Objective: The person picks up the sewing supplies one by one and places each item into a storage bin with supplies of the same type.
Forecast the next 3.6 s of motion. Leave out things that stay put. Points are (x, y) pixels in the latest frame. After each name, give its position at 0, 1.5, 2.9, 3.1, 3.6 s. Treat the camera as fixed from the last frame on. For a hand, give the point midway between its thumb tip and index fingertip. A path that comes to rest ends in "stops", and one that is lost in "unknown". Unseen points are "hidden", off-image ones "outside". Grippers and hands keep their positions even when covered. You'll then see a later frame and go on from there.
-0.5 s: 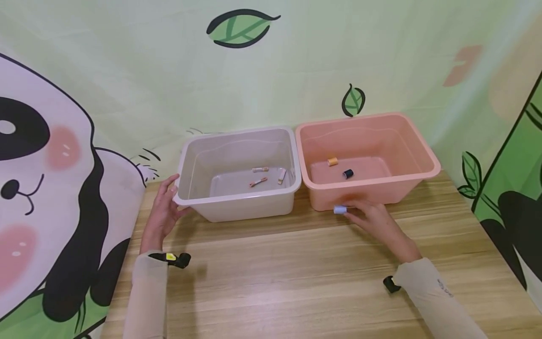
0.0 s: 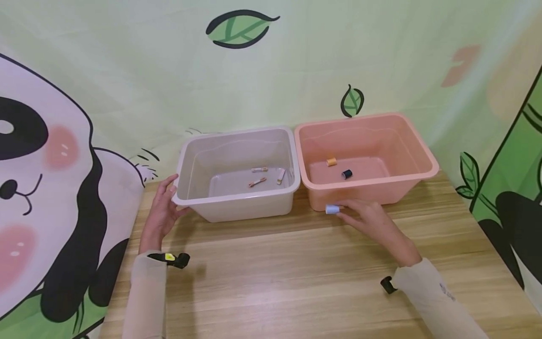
light blue thread spool: (332, 210) (333, 196) (354, 162) (353, 153) (356, 130)
right hand: (329, 208) (329, 195) (349, 165) (347, 157) (349, 134)

